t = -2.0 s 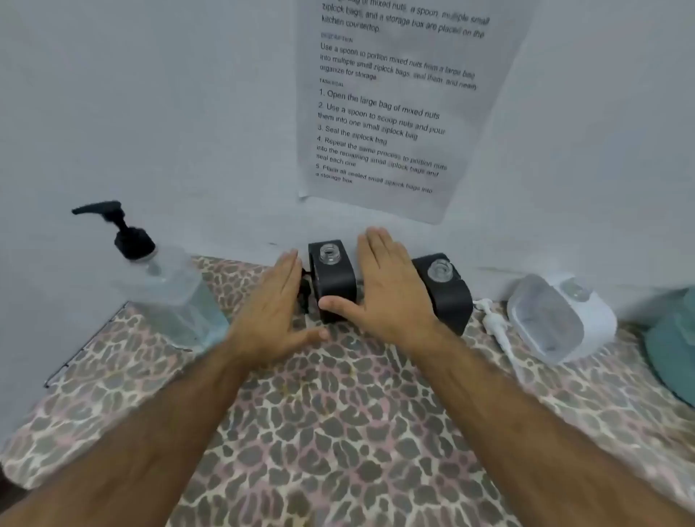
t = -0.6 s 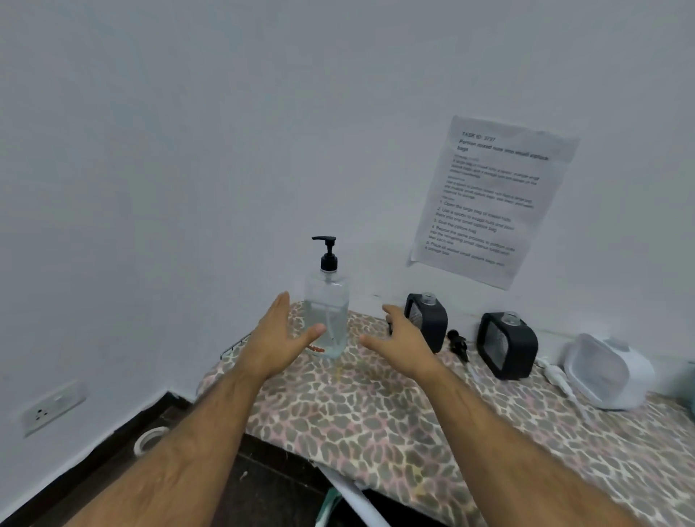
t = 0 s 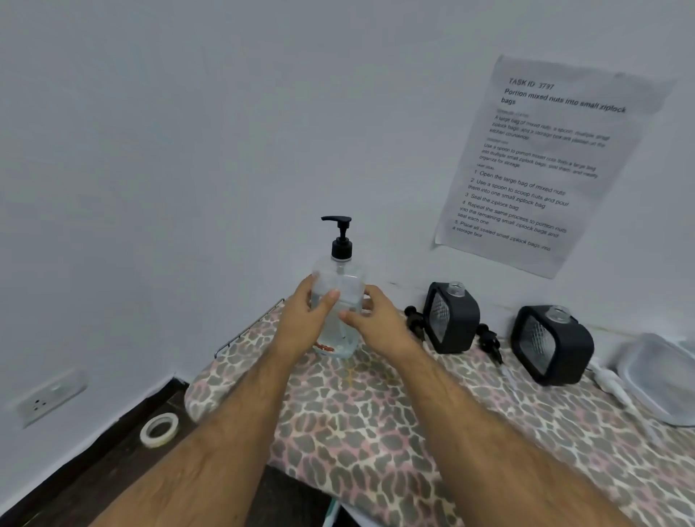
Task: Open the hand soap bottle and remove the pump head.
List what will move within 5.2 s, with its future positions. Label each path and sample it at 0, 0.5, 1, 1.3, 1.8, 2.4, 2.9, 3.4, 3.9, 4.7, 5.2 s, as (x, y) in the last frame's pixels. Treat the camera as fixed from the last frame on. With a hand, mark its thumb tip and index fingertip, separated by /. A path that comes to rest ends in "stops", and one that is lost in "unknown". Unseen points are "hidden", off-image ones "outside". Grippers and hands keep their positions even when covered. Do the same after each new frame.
clear hand soap bottle: (338, 309) (416, 348) (561, 422) (578, 440) (587, 447) (584, 446) (586, 446) (583, 446) (584, 446) (583, 443) (587, 447)
black pump head with long tube: (342, 248) (422, 273) (597, 336) (627, 359) (649, 367) (659, 373) (655, 369) (650, 370) (657, 362) (662, 369) (651, 366)
left hand: (338, 291)/(329, 275) (415, 327)/(395, 304) (578, 405)/(550, 368) (595, 419)/(574, 384) (648, 358)/(637, 331) (647, 360)/(663, 346) (657, 358)/(643, 338) (684, 362)/(623, 308) outside/(641, 303) (637, 374)/(658, 320) (626, 374)/(645, 312)
right hand: (340, 313)/(353, 290) (426, 355)/(432, 326) (582, 435)/(583, 392) (605, 458)/(603, 409) (605, 426)/(627, 359) (594, 413)/(625, 361) (598, 416)/(620, 363) (598, 417)/(627, 363) (596, 415)/(631, 360) (597, 417)/(631, 368) (599, 419)/(638, 370)

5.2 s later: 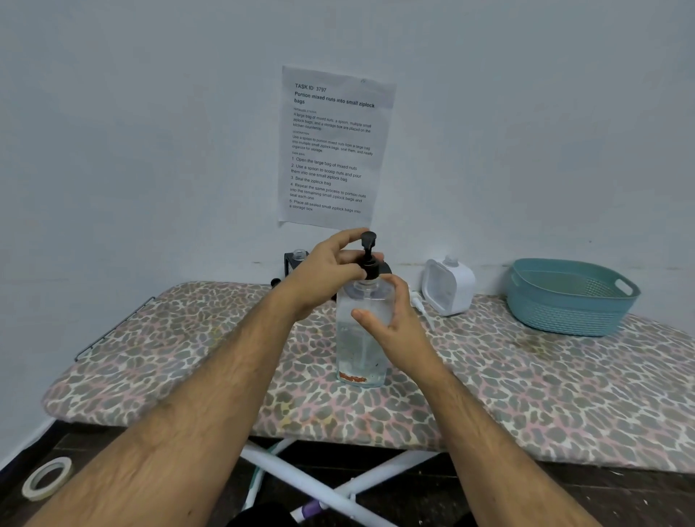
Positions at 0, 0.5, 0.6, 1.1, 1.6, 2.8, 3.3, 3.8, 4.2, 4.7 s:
black pump head with long tube: (368, 267) (369, 264) (369, 266) (368, 236) (364, 183) (367, 126) (331, 109) (220, 125) (181, 191) (197, 269)
left hand: (361, 277)/(370, 237) (379, 270)/(356, 224) (367, 274)/(356, 229) (374, 248)/(355, 209) (372, 197)/(348, 151) (379, 146)/(350, 92) (345, 125)/(312, 84) (237, 136)/(212, 118) (196, 195)/(187, 187) (205, 273)/(198, 277)
right hand: (356, 310)/(379, 275) (356, 310)/(378, 276) (357, 311)/(378, 277) (353, 310)/(377, 276) (352, 315)/(374, 280) (353, 314)/(375, 280) (354, 316)/(375, 281) (353, 313)/(376, 277) (347, 334)/(369, 300) (348, 327)/(369, 302)

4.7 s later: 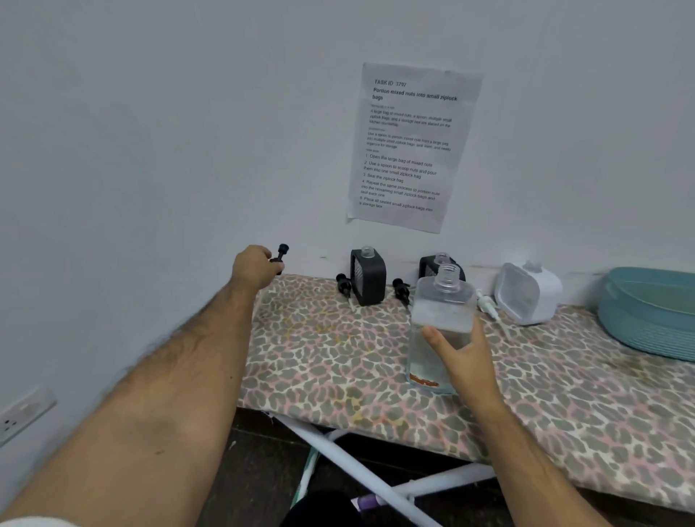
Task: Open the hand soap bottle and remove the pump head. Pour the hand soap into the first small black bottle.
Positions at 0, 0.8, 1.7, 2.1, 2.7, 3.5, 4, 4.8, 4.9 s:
black pump head with long tube: (276, 263) (274, 301) stops
small black square bottle: (368, 276) (368, 276) (368, 276) (368, 276) (368, 276) (369, 271) (369, 277) (372, 340) (372, 340)
left hand: (281, 267)/(275, 270) (282, 303)/(269, 296) (405, 283)/(417, 292) (441, 337)/(427, 308) (379, 288)/(364, 280) (384, 278)/(365, 264) (366, 283)/(349, 256) (381, 346)/(356, 314) (381, 351)/(355, 314)
right hand: (423, 331)/(444, 306) (422, 333)/(444, 309) (486, 315)/(459, 306) (474, 327)/(468, 319) (492, 302)/(476, 313) (459, 349)/(451, 346) (461, 352)/(454, 345) (485, 349)/(481, 336) (478, 336)/(484, 321)

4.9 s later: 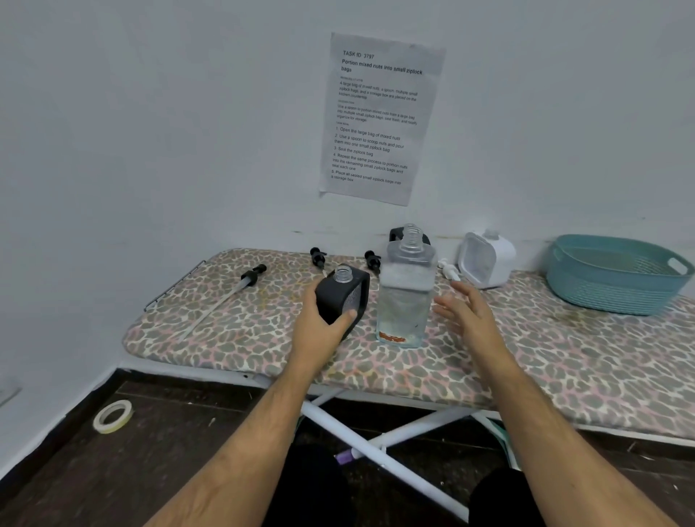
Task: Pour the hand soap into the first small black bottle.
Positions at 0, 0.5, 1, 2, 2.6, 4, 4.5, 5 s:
clear hand soap bottle: (406, 294) (407, 294) (405, 293) (415, 298) (418, 297) (420, 287) stops
right hand: (439, 292)/(445, 281) (400, 302)/(417, 267) (387, 302)/(406, 270) (395, 308)/(409, 274) (394, 308)/(406, 274) (396, 301)/(402, 257) stops

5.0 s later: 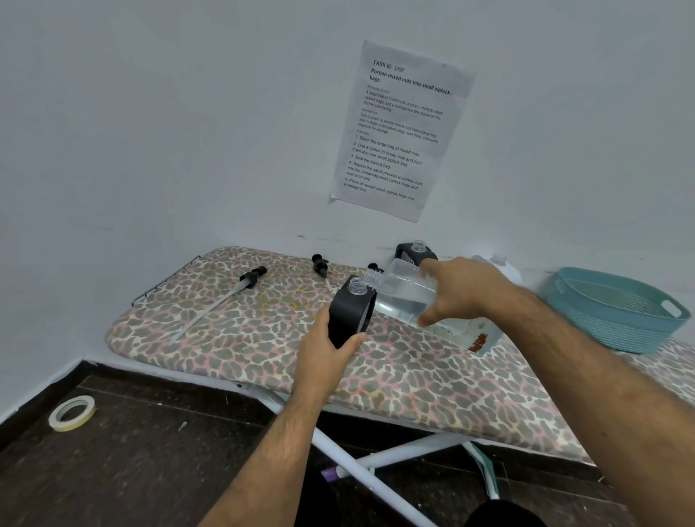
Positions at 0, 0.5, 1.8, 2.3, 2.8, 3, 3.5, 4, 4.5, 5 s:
left hand: (365, 332)/(342, 302) (366, 332)/(344, 302) (366, 333)/(343, 302) (361, 339)/(344, 303) (358, 343)/(344, 306) stops

